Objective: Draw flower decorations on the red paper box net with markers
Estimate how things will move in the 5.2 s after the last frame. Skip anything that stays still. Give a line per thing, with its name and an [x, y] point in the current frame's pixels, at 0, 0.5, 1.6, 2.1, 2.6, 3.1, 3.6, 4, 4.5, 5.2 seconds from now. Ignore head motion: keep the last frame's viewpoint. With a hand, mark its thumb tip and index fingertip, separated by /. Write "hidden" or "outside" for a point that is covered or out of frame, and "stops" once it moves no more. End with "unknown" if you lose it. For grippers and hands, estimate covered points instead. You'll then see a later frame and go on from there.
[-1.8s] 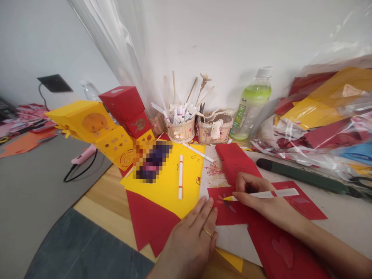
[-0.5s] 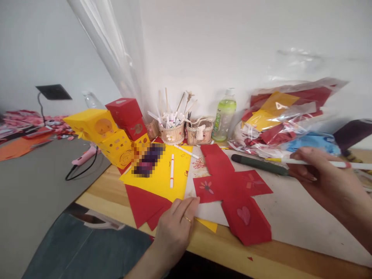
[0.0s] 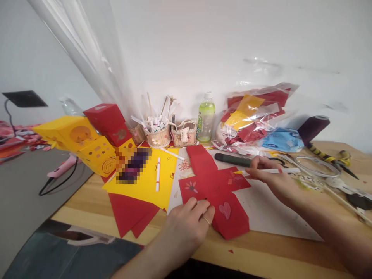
white dual-tip marker, yellow and red: [267, 171] hidden [240, 157] [234, 160] [228, 170] [219, 155] [223, 160] stops
left hand: [206, 214]/[212, 207] [219, 196]/[228, 186] [181, 168]/[187, 169] [185, 169]/[191, 169] [183, 174]/[194, 169] [188, 173]/[194, 172] [186, 175]/[194, 171] stops

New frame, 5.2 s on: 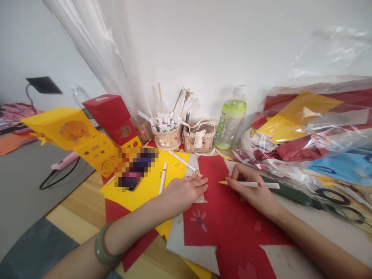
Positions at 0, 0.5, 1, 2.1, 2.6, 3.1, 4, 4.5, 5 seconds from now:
red paper box net: [231, 222] [231, 222] [231, 222] [231, 222] [234, 246] stops
white dual-tip marker, yellow and red: [249, 184] [249, 184] [250, 183] [250, 183] [255, 178] [252, 182] stops
left hand: [193, 192]/[207, 187] [193, 191]/[207, 187] [193, 191]/[206, 186] [192, 191]/[206, 187] [196, 199]/[210, 200] [194, 192]/[211, 188] stops

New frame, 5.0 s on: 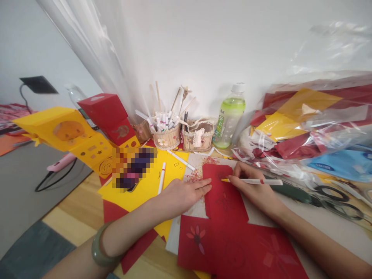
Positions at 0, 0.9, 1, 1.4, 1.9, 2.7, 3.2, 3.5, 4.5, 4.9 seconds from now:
white dual-tip marker, yellow and red: [252, 181] [311, 209] [318, 219] [334, 252] [288, 219] [264, 218] [261, 218] stops
left hand: [192, 192]/[210, 186] [192, 188]/[208, 178] [188, 182]/[203, 172] outside outside outside/[215, 261] outside/[215, 262] outside/[215, 263] outside/[215, 262] outside/[216, 264]
right hand: [230, 174]/[240, 182] [272, 187]/[276, 200] [277, 198]/[286, 213] [286, 220]/[294, 242] [249, 204]/[268, 217] [237, 206]/[250, 218] [234, 205]/[249, 219] stops

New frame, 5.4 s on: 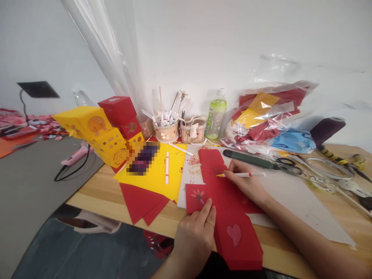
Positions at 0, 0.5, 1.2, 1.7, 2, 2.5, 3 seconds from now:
white dual-tip marker, yellow and red: [241, 175] [242, 175] [241, 175] [247, 172] [247, 169] stops
left hand: [206, 218]/[215, 207] [207, 217]/[214, 207] [205, 217]/[214, 207] [204, 217]/[214, 207] [204, 217]/[214, 207] [205, 210]/[213, 203] [196, 174]/[208, 169]
right hand: [225, 171]/[234, 177] [225, 171]/[234, 177] [225, 171]/[234, 177] [228, 167]/[237, 173] [230, 163]/[238, 170] [228, 160]/[230, 168] [228, 165]/[237, 168]

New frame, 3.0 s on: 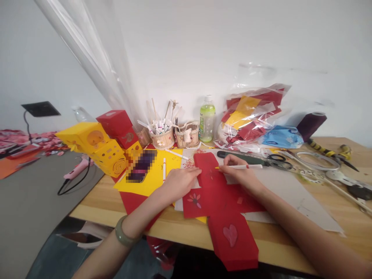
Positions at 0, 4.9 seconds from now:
white dual-tip marker, yellow and red: [238, 167] outside
left hand: [191, 177]/[202, 171] outside
right hand: [219, 165]/[228, 168] outside

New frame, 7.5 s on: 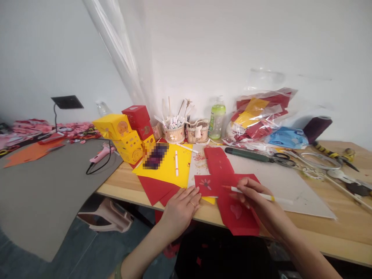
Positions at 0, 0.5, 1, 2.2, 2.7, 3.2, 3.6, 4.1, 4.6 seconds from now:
white dual-tip marker, yellow and red: [257, 195] [256, 168] [244, 130] [233, 154] stops
left hand: [199, 205]/[203, 196] [203, 202]/[204, 192] [199, 196]/[202, 190] [204, 170]/[210, 164] stops
right hand: [238, 185]/[243, 194] [238, 162]/[240, 166] [229, 122]/[231, 129] [219, 155]/[226, 157] stops

